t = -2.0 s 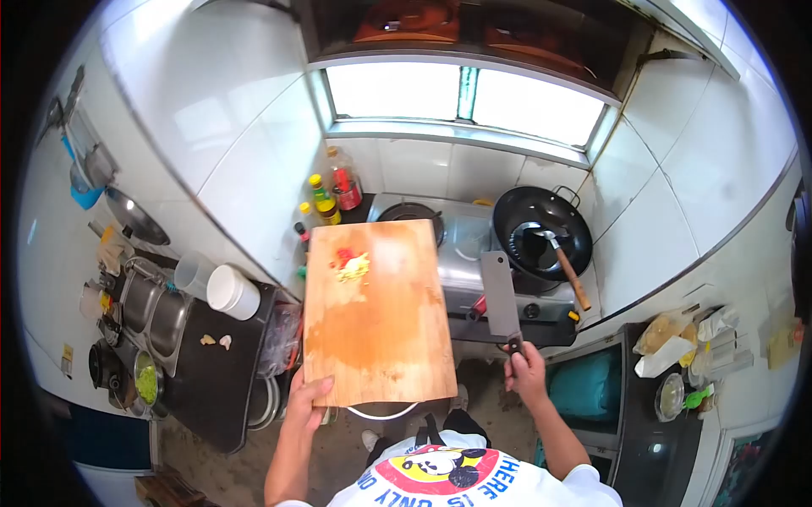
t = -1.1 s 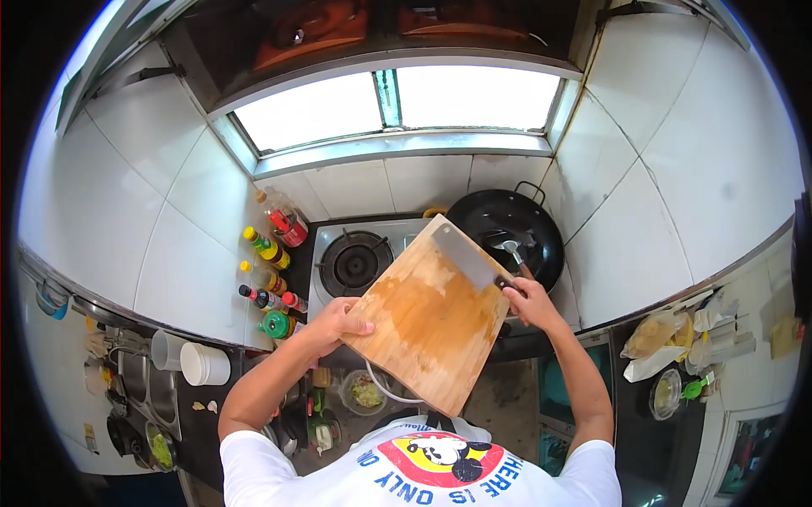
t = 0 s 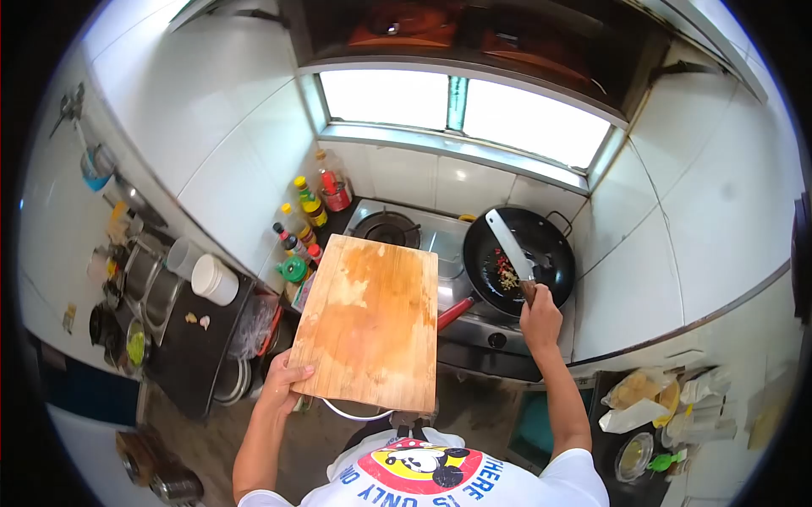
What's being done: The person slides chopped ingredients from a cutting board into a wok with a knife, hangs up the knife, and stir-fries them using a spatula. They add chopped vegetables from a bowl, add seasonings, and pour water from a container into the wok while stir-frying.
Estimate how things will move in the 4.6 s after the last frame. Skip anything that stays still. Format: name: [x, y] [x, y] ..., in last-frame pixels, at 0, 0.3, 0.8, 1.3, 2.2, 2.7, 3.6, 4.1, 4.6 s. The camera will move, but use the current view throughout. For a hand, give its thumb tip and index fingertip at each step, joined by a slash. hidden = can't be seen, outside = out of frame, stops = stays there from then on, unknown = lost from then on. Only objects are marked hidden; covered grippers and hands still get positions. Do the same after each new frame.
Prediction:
wooden cutting board: [370, 321] [278, 392] [152, 459] [123, 476] [159, 484] [148, 470] [157, 437] [167, 405] [158, 401]
cleaver with wooden handle: [510, 250] [533, 254] [250, 365] [132, 299] [72, 146] [84, 135] [103, 138] stops
left hand: [313, 370]/[317, 348] [287, 409]/[288, 385] [204, 471]/[204, 454] outside/[171, 495] [189, 500]/[187, 494] [179, 481]/[178, 474] [186, 422]/[185, 418] [195, 396]/[197, 390] [207, 413]/[209, 414]
right hand: [529, 300]/[538, 289] [525, 294]/[531, 291] [294, 396]/[296, 389] [160, 345]/[165, 343] [72, 188]/[81, 177] [83, 175]/[94, 161] [239, 425]/[239, 418] [260, 474]/[262, 465] [327, 476]/[328, 469]

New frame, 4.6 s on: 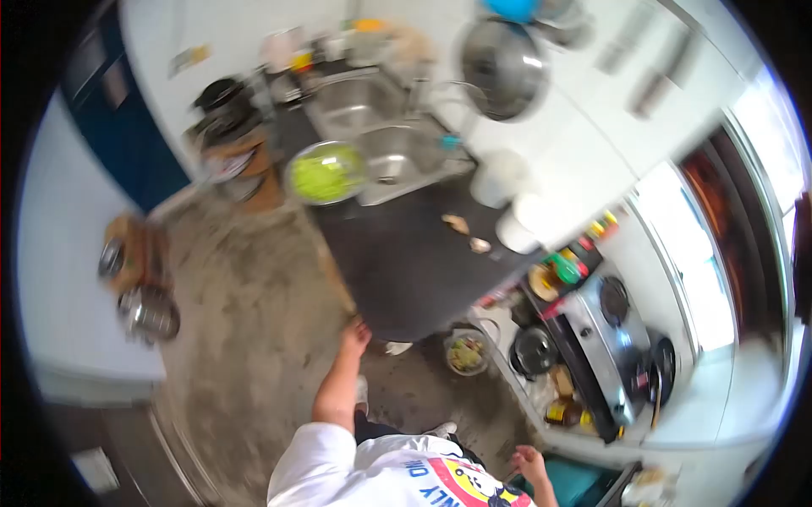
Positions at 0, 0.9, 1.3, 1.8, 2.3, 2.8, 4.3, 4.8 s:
wooden cutting board: [335, 275] hidden hidden hidden hidden [414, 374] hidden hidden
metal spatula with wooden handle: [657, 397] [662, 395] [673, 401] [674, 399] [662, 395] [658, 406] stops
left hand: [358, 319]/[358, 321] [575, 382]/[571, 382] [650, 380]/[642, 382] [647, 388]/[641, 386] [580, 414]/[576, 415] [469, 478]/[468, 476] outside outside
right hand: [515, 457]/[516, 450] [654, 417]/[656, 422] [670, 426]/[672, 426] [671, 419]/[672, 421] [658, 420]/[659, 421] [632, 448]/[631, 446] [619, 406]/[616, 409] [617, 406]/[615, 410]

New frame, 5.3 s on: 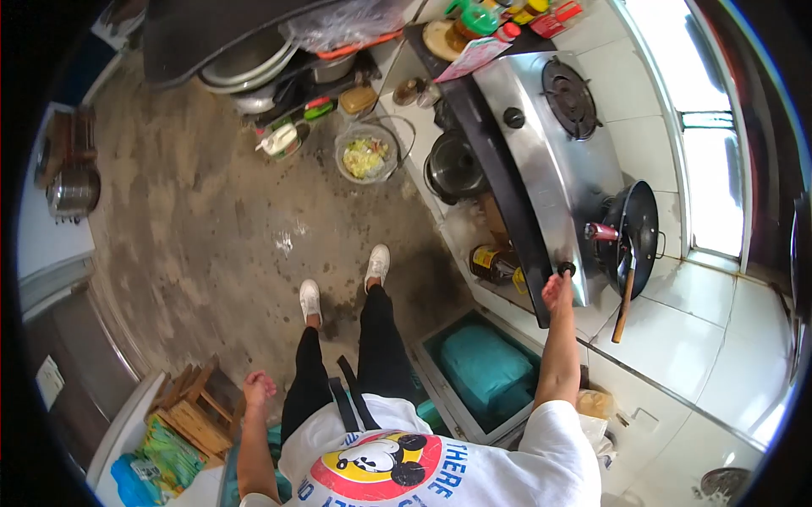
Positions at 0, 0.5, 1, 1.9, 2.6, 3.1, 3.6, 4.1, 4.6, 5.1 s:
chopped chili, garlic and ginger: [622, 236] [622, 236] [629, 235] [647, 228] [645, 240] [656, 232] [647, 231] [661, 254] [658, 232] [655, 229]
metal spatula with wooden handle: [627, 295] [627, 295] [635, 283] [657, 266] [655, 292] [654, 276] [655, 280] [680, 311] [677, 289] [685, 263]
black wok with red handle: [632, 238] [632, 238] [631, 241] [635, 243] [638, 244] [642, 244] stops
left hand: [262, 374]/[263, 370] [370, 254]/[370, 250] [592, 242]/[587, 217] [595, 257]/[600, 242] [601, 256]/[598, 232] [599, 253]/[596, 238] stops
right hand: [567, 271]/[555, 276] [618, 352]/[594, 347] [623, 315]/[631, 312] [656, 293]/[660, 290] [653, 331]/[659, 325] [652, 315]/[660, 308] [653, 314]/[661, 307] [702, 326]/[701, 323] [698, 305]/[695, 299] [707, 276]/[703, 269]

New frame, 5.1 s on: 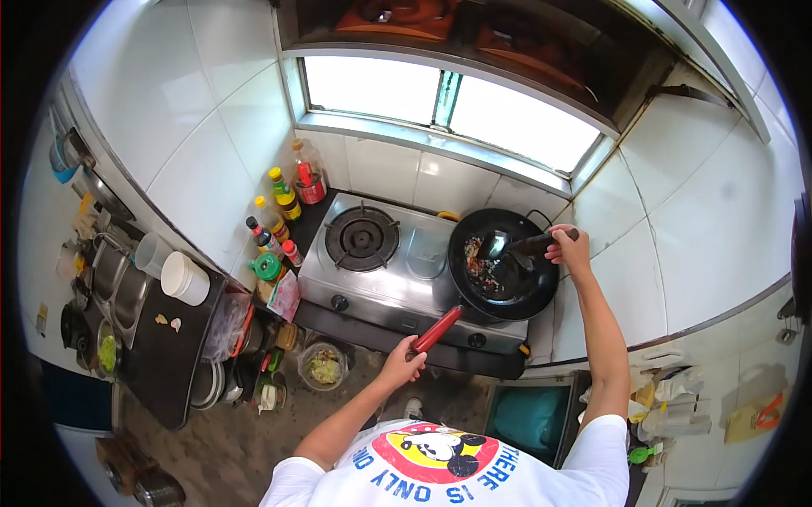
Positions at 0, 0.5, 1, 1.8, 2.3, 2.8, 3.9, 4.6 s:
chopped chili, garlic and ginger: [478, 264] [485, 275] [486, 266] [481, 266] [485, 280] stops
metal spatula with wooden handle: [535, 243] [550, 278] [550, 282] [511, 293] [520, 339] hidden hidden [481, 355]
stainless steel bowl: [108, 347] [108, 347] [108, 347] [108, 347] [108, 347] [108, 347] [117, 354] [337, 443]
chopped green vegetables: [107, 351] [107, 351] [107, 351] [107, 351] [107, 351] [107, 351] [112, 351] [342, 445]
left hand: [425, 354]/[420, 339] [425, 355]/[421, 341] [415, 361]/[407, 346] [413, 355]/[417, 368] [413, 353]/[418, 364] [177, 389]/[182, 387] [120, 380]/[123, 373] [285, 434]/[299, 421]
right hand: [558, 232]/[552, 230] [582, 260]/[577, 260] [580, 262]/[577, 265] [523, 315]/[517, 306] [536, 360]/[528, 351] [376, 417]/[372, 397] [233, 425]/[234, 400] [364, 475]/[378, 455]

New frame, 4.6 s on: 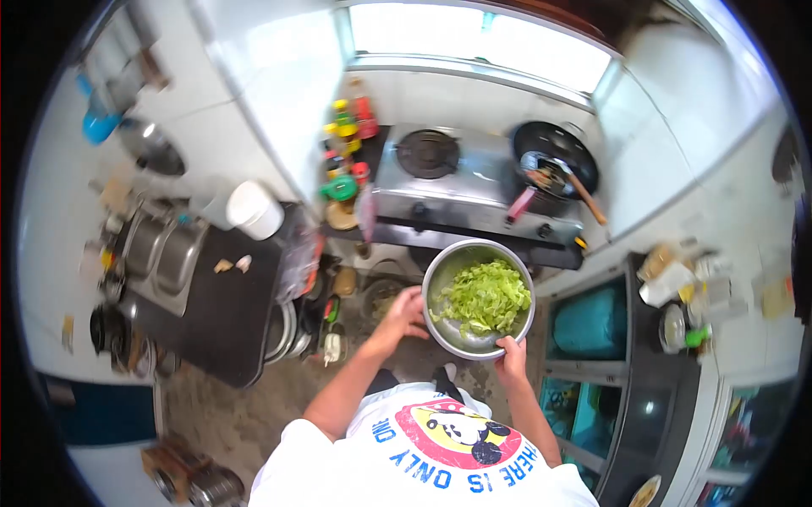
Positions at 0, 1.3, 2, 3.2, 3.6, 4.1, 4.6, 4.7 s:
chopped chili, garlic and ginger: [542, 177] [542, 177] [550, 174] [552, 176] [550, 167] [540, 164] stops
metal spatula with wooden handle: [580, 190] [609, 195] [608, 176] [588, 142] [618, 145] [598, 144] [598, 138] [599, 129]
stainless steel bowl: [478, 299] [482, 165] [496, 187] [463, 183] [467, 187] [472, 187] [477, 182] [480, 180]
chopped green vegetables: [486, 297] [497, 172] [511, 191] [475, 182] [480, 185] [485, 184] [490, 180] [494, 178]
left hand: [425, 302]/[428, 297] [449, 184]/[455, 189] [483, 223]/[479, 217] [453, 220]/[443, 209] [458, 226]/[452, 218] [461, 224]/[455, 216] [467, 220]/[460, 213] [471, 217]/[460, 210]
right hand: [497, 342]/[503, 321] [597, 226]/[608, 222] [593, 205]/[594, 193] [609, 158]/[605, 157] [630, 149]/[628, 153] [611, 147]/[608, 154] [606, 144]/[603, 144] [601, 144]/[599, 140]

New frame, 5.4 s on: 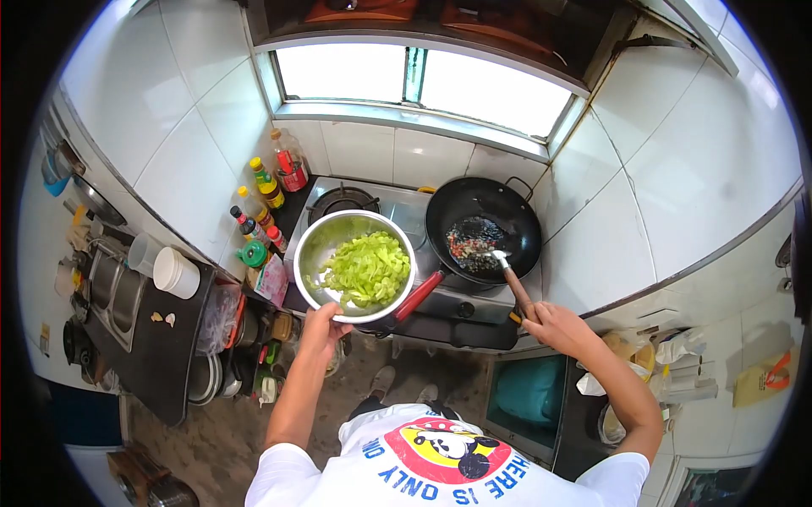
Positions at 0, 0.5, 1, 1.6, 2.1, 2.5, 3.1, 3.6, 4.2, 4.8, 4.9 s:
metal spatula with wooden handle: [515, 284] [528, 252] [516, 266] [523, 270] [538, 259] [516, 254] [515, 266] [514, 276] stops
stainless steel bowl: [354, 266] [396, 229] [459, 201] [500, 195] [466, 171] [450, 186] [475, 186] [464, 176] [480, 174] [472, 175] [461, 174]
chopped green vegetables: [368, 269] [410, 237] [463, 204] [502, 222] [484, 231] stops
left hand: [338, 307]/[342, 296] [374, 263]/[380, 254] [430, 201]/[423, 188] [471, 200]/[478, 177] [443, 193]/[435, 173] [421, 209]/[417, 191] [442, 210]/[440, 187] [429, 187]/[426, 162] [439, 187]/[438, 160] [433, 192]/[430, 163] [423, 191]/[419, 164]
right hand: [537, 331]/[534, 325] [528, 299]/[528, 284] [525, 310]/[524, 303] [526, 318]/[525, 302] [540, 294]/[544, 282] [519, 302]/[516, 292] [439, 177]/[444, 163] [466, 210]/[464, 202] [471, 210]/[468, 203] [477, 224]/[479, 222] [481, 218]/[484, 220]

